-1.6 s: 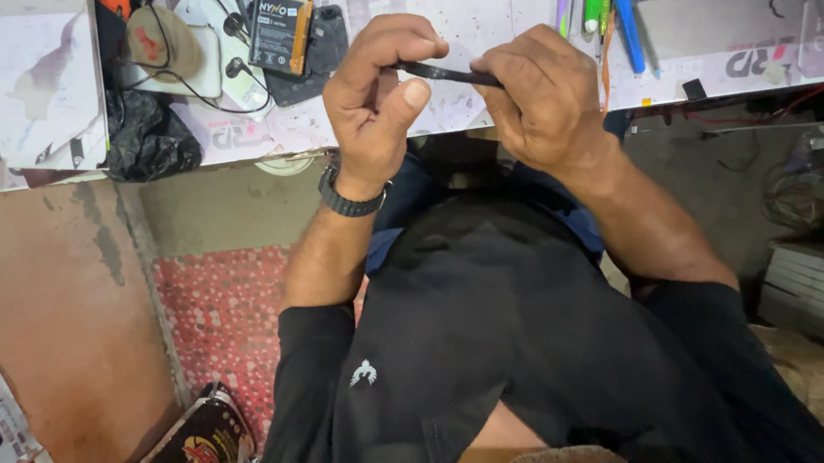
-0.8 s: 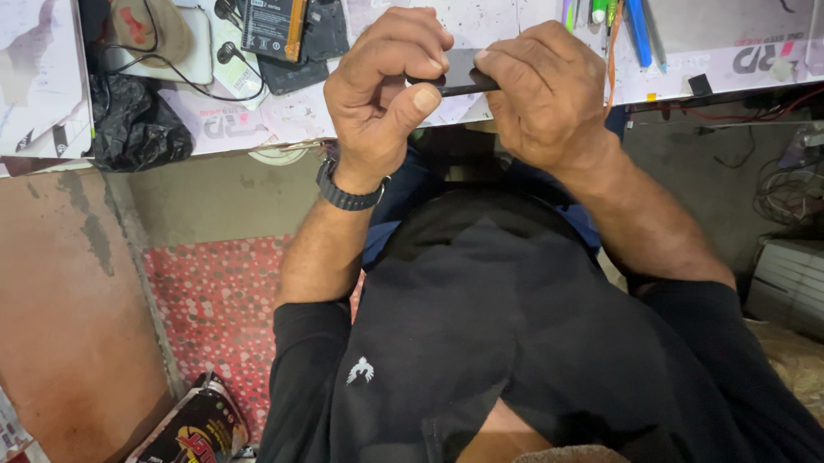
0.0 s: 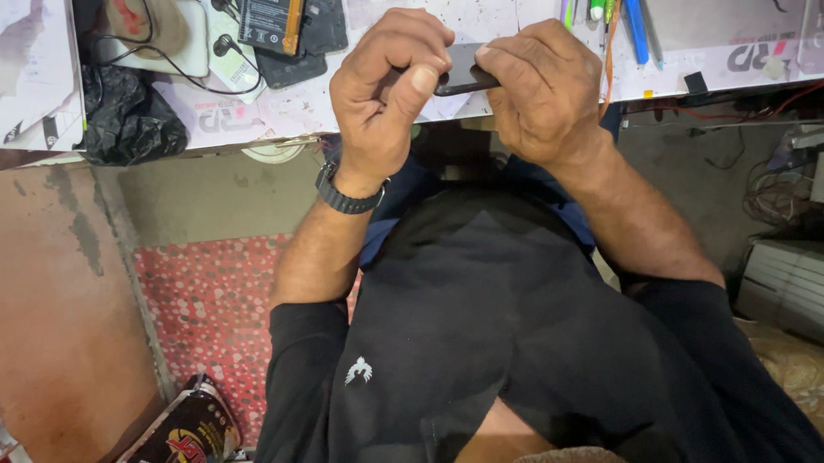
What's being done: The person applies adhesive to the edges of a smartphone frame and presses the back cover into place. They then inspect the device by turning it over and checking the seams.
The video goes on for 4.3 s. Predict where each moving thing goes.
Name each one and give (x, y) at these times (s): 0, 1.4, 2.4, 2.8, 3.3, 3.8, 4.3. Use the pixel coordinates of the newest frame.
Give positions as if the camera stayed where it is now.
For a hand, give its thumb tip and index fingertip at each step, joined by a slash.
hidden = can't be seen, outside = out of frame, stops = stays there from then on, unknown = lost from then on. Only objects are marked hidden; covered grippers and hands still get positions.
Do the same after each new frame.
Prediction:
black smartphone with open back: (463, 69) (473, 85) (474, 84) (472, 71) (476, 70) (500, 81) (512, 77)
left hand: (430, 66)/(437, 67) (438, 122)/(434, 89) (434, 115)/(436, 85) (454, 119)/(445, 69) (468, 108)/(459, 80) (463, 98)/(462, 69) (473, 102)/(474, 75)
right hand: (497, 78)/(487, 51) (502, 57)/(499, 46) (505, 60)/(502, 44) (502, 57)/(496, 45) (501, 62)/(490, 46) (501, 71)/(499, 58) (516, 72)/(499, 48)

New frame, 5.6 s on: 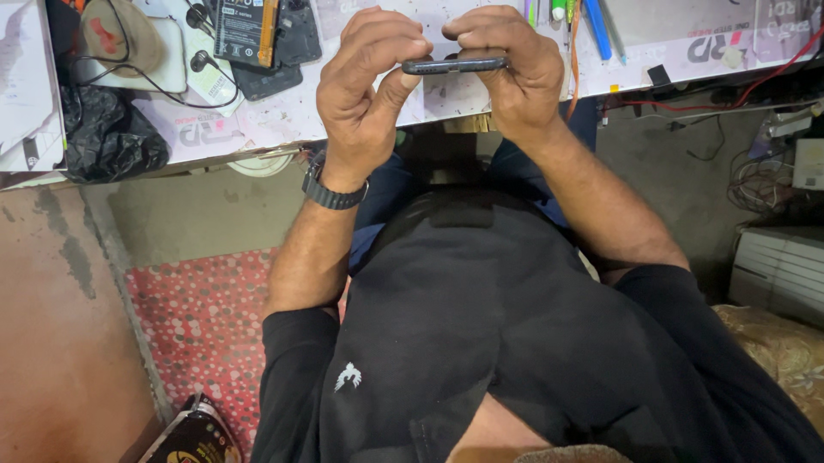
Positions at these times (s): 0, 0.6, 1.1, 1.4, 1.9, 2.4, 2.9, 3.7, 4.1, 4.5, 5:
black smartphone with open back: (455, 64) (447, 53) (444, 48) (457, 55) (462, 73) (463, 74) (460, 77) (453, 81) (447, 82) (443, 81) (407, 59)
left hand: (426, 76)/(423, 48) (423, 71)/(418, 37) (429, 70)/(419, 43) (429, 71)/(427, 48) (427, 75)/(430, 49) (427, 72)/(427, 50) (430, 71)/(430, 51) (419, 67)/(427, 49) (414, 67)/(425, 49) (418, 67)/(426, 48) (402, 60)/(397, 42)
right hand: (460, 63)/(465, 43) (459, 63)/(457, 45) (457, 59)/(459, 49) (461, 63)/(460, 50) (465, 65)/(465, 54) (469, 63)/(464, 53) (471, 70)/(465, 55) (448, 75)/(460, 53) (441, 79)/(455, 54) (447, 71)/(453, 56) (448, 73)/(461, 38)

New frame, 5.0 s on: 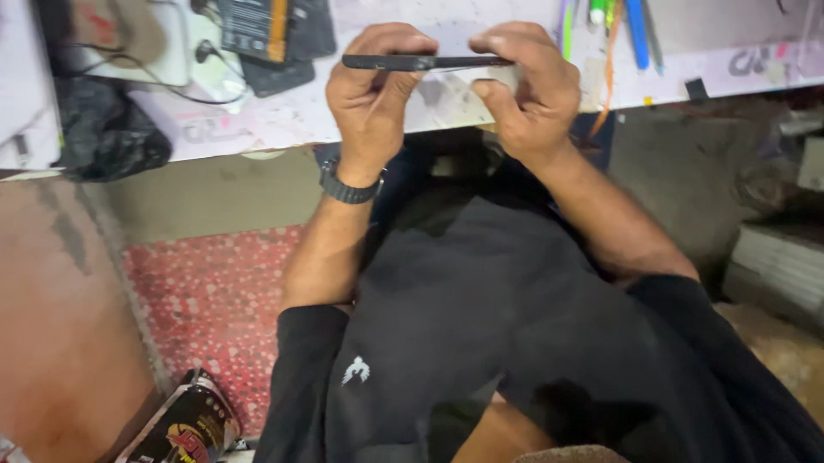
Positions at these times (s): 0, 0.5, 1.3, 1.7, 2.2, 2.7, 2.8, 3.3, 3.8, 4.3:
black smartphone with open back: (431, 62) (412, 20) (421, 29) (422, 28) (421, 25) (422, 21) (424, 20) (424, 18) (428, 19) (431, 20)
left hand: (426, 62)/(421, 43) (408, 62)/(402, 44) (413, 67)/(406, 49) (413, 66)/(406, 49) (413, 60)/(406, 45) (416, 66)/(408, 49) (418, 67)/(410, 47) (422, 65)/(416, 42) stops
right hand: (475, 78)/(493, 44) (490, 67)/(491, 36) (500, 66)/(495, 28) (499, 68)/(498, 29) (496, 78)/(499, 41) (501, 69)/(499, 34) (502, 69)/(500, 33) (505, 65)/(505, 29) stops

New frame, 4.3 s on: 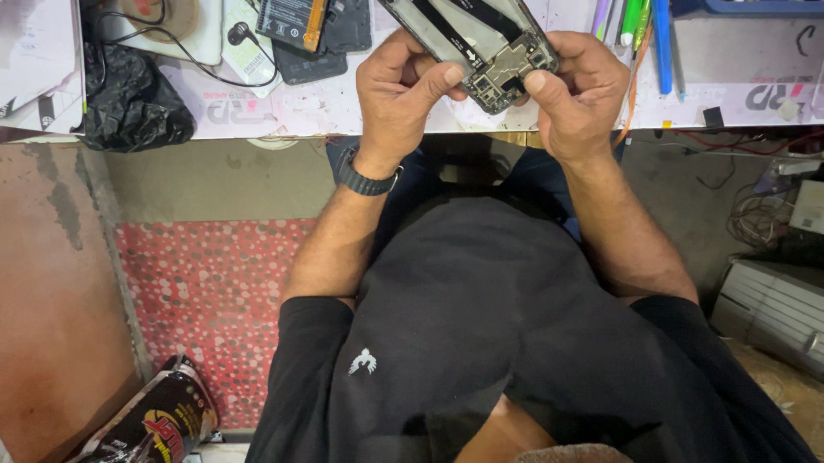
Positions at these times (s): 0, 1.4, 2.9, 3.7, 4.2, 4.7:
black smartphone with open back: (466, 26) (463, 30) (492, 46) (512, 31) (476, 48) (468, 54)
left hand: (454, 69)/(449, 45) (450, 68)/(447, 47) (368, 54)/outside (445, 53)/outside (496, 49)/outside outside/(455, 11)
right hand: (535, 76)/(538, 44) (530, 79)/(537, 45) (586, 30)/(585, 31) outside/(600, 22) (567, 3)/(564, 13) (501, 98)/(509, 83)

